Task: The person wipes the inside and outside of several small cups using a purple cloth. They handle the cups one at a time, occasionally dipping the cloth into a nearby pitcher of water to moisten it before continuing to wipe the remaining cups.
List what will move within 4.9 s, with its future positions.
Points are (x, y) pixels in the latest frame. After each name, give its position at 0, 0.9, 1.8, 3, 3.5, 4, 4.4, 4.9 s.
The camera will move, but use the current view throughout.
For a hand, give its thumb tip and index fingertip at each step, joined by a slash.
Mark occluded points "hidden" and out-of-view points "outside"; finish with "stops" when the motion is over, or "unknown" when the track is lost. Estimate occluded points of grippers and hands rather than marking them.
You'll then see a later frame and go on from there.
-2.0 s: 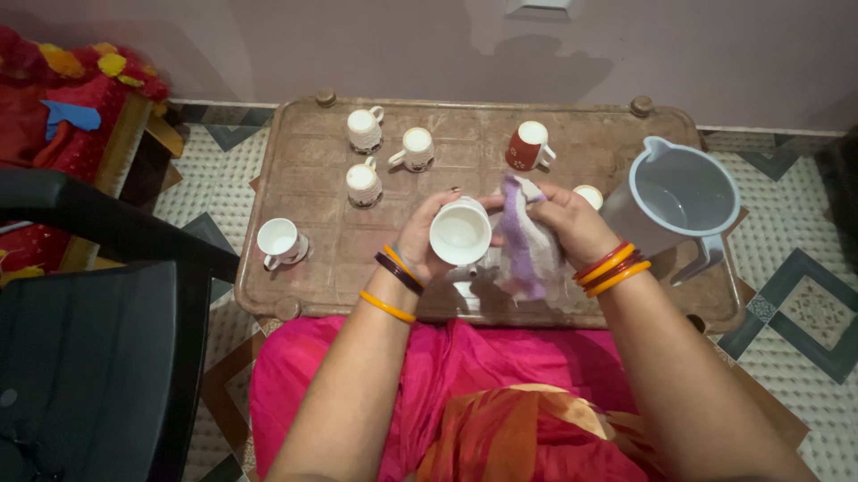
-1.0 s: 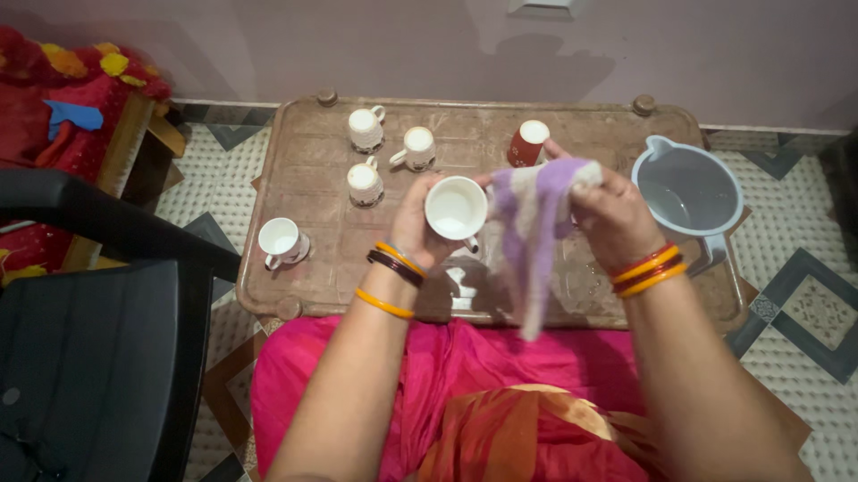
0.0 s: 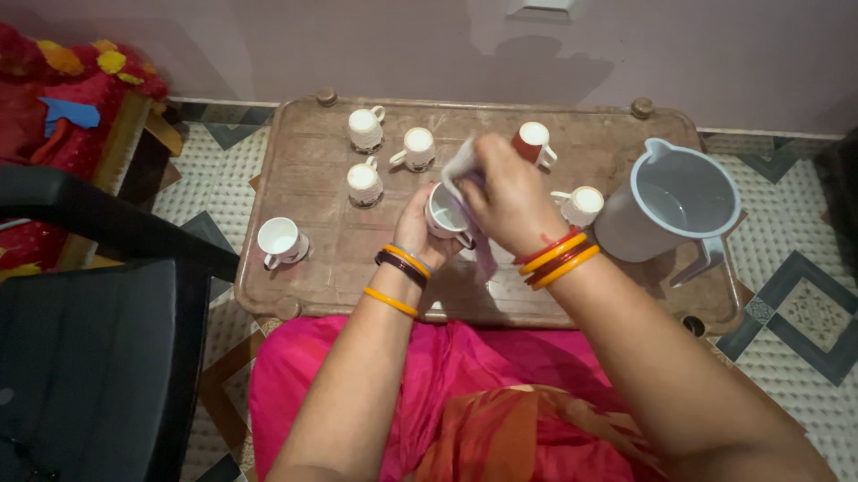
purple and white cloth: (466, 187) (459, 216) (459, 215) (452, 217) stops
right hand: (462, 179)/(476, 157) (436, 255)/(455, 205) (434, 251)/(456, 207) (435, 267)/(440, 213) (433, 272)/(441, 231) (433, 263)/(457, 220) (428, 267)/(436, 209) (425, 272)/(437, 231)

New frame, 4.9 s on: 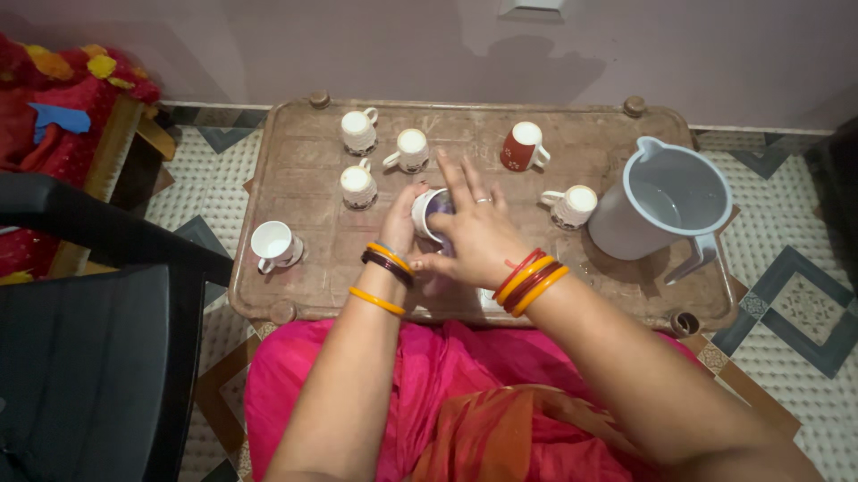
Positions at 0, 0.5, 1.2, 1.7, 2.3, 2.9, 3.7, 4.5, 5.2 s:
white cup with black-striped handle: (433, 214) (438, 206) (419, 192) (445, 198) (453, 208) stops
purple and white cloth: (441, 214) (454, 206) (493, 236) (512, 229) (467, 216) (465, 213) (471, 213) (473, 216) (467, 233)
left hand: (422, 184)/(444, 192) (416, 175)/(442, 178) (395, 158)/(438, 158) (415, 169)/(445, 169) (437, 179)/(461, 179) (436, 178)/(461, 181) (440, 181)/(464, 186) (436, 179)/(461, 183) (431, 184)/(454, 184)
right hand: (418, 272)/(430, 231) (445, 250)/(454, 216) (516, 212)/(495, 178) (533, 203)/(520, 173) (443, 259)/(463, 214) (437, 260)/(451, 220) (447, 250)/(465, 210) (449, 250)/(466, 212) (442, 245)/(454, 216)

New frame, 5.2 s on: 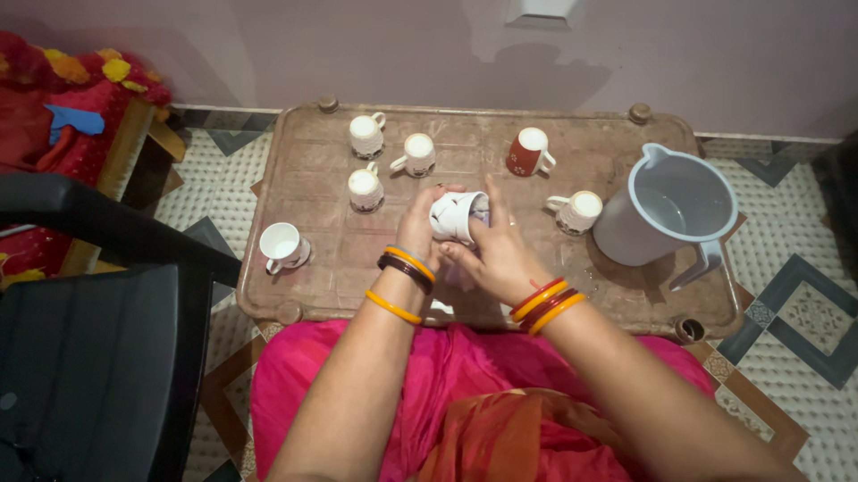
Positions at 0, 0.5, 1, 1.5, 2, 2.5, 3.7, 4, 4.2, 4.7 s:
white cup with black-striped handle: (457, 216) (464, 200) (473, 195) (495, 207) (473, 214) (466, 218) (465, 206) stops
purple and white cloth: (472, 238) (459, 267) (470, 263) (476, 272) (488, 167) (472, 189) (481, 238) (477, 244) (479, 240) (474, 198)
left hand: (438, 189)/(460, 190) (430, 190)/(445, 183) (438, 185)/(454, 180) (478, 210)/(488, 198) (452, 191)/(472, 203) (429, 180)/(469, 188) (427, 173)/(454, 176) (450, 176)/(464, 179) (460, 190)/(471, 191) (459, 186)/(476, 189)
right hand: (448, 250)/(459, 220) (479, 216)/(468, 208) (497, 209)/(483, 197) (506, 214)/(497, 199) (492, 194)/(495, 176) (467, 214)/(473, 190) (469, 208)/(476, 191) (487, 186)/(467, 183) (477, 195)/(471, 177) (474, 211)/(473, 178)

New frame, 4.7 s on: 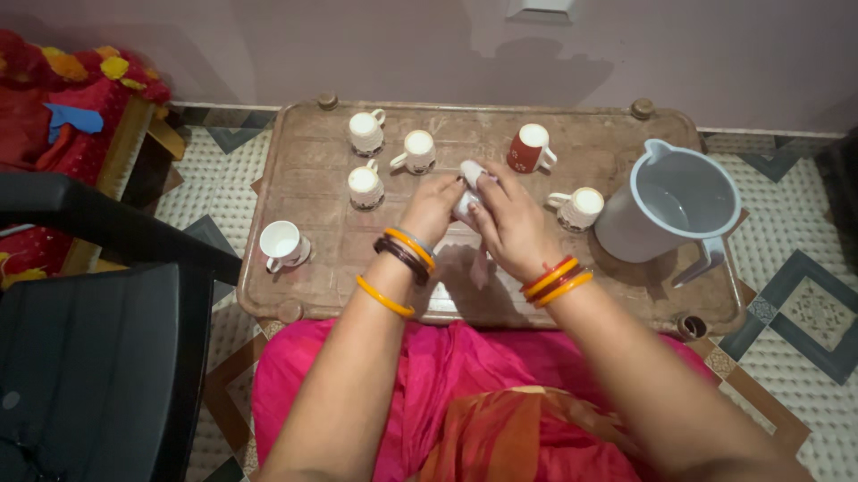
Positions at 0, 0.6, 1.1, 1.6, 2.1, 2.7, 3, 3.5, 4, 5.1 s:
white cup with black-striped handle: (469, 205) (483, 202) (483, 200) (488, 201) (479, 200) (474, 199) (464, 207) (474, 232) (470, 225) (472, 219)
purple and white cloth: (476, 194) (488, 173) (487, 245) (500, 241) (504, 189) (509, 198) (492, 231) (501, 259) (491, 257) (481, 269)
left hand: (460, 183)/(477, 186) (472, 200)/(481, 192) (472, 200)/(482, 195) (481, 219)/(490, 198) (488, 216)/(495, 205) (487, 216)/(484, 200) (476, 225)/(471, 220) (478, 250)/(480, 242) (472, 237)/(475, 216) (476, 227)/(471, 206)
right hand: (475, 208)/(475, 175) (493, 183)/(495, 167) (500, 184)/(500, 173) (504, 176)/(497, 172) (495, 197)/(504, 187) (510, 202)/(502, 181) (505, 231)/(494, 204) (503, 217)/(514, 208) (492, 207)/(500, 197) (482, 227)/(479, 216)

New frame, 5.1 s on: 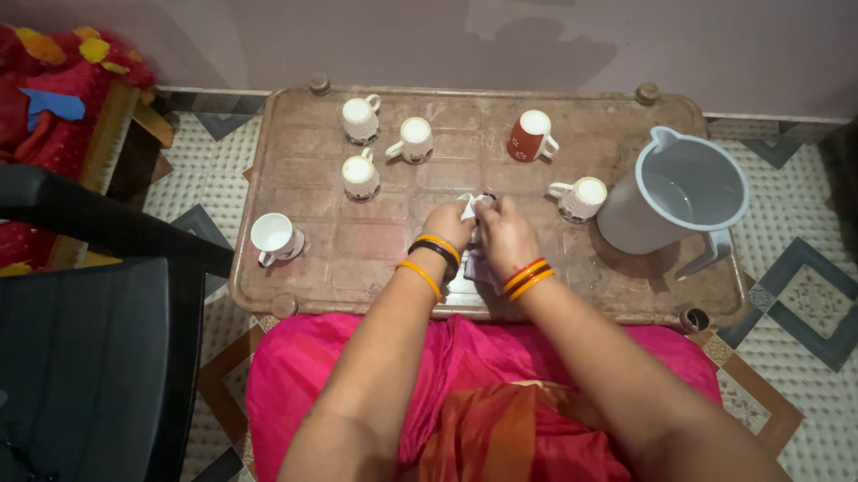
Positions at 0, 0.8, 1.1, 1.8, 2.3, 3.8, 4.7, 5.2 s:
left hand: (474, 218)/(468, 197) (473, 220)/(471, 204) (472, 216)/(469, 197) (473, 217)/(471, 197) (475, 220)/(471, 206) (474, 220)/(471, 199) (458, 214)/(457, 182) (467, 235)/(455, 190)
right hand: (480, 219)/(477, 208) (483, 209)/(478, 193) (490, 222)/(481, 199) (488, 216)/(483, 190) (491, 218)/(481, 193) (486, 222)/(488, 214) (482, 225)/(484, 213) (473, 213)/(480, 205)

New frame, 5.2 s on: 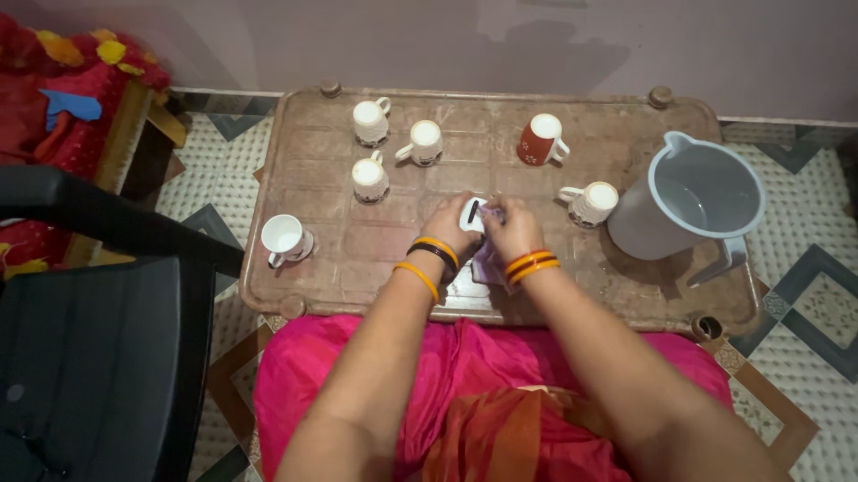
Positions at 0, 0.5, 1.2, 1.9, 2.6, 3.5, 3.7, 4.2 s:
right hand: (483, 213)/(491, 206) (481, 221)/(488, 218) (484, 224)/(478, 213) (491, 228)/(478, 205) (485, 238)/(473, 210) (485, 257)/(474, 231) (485, 255)/(470, 229) (500, 254)/(492, 227)

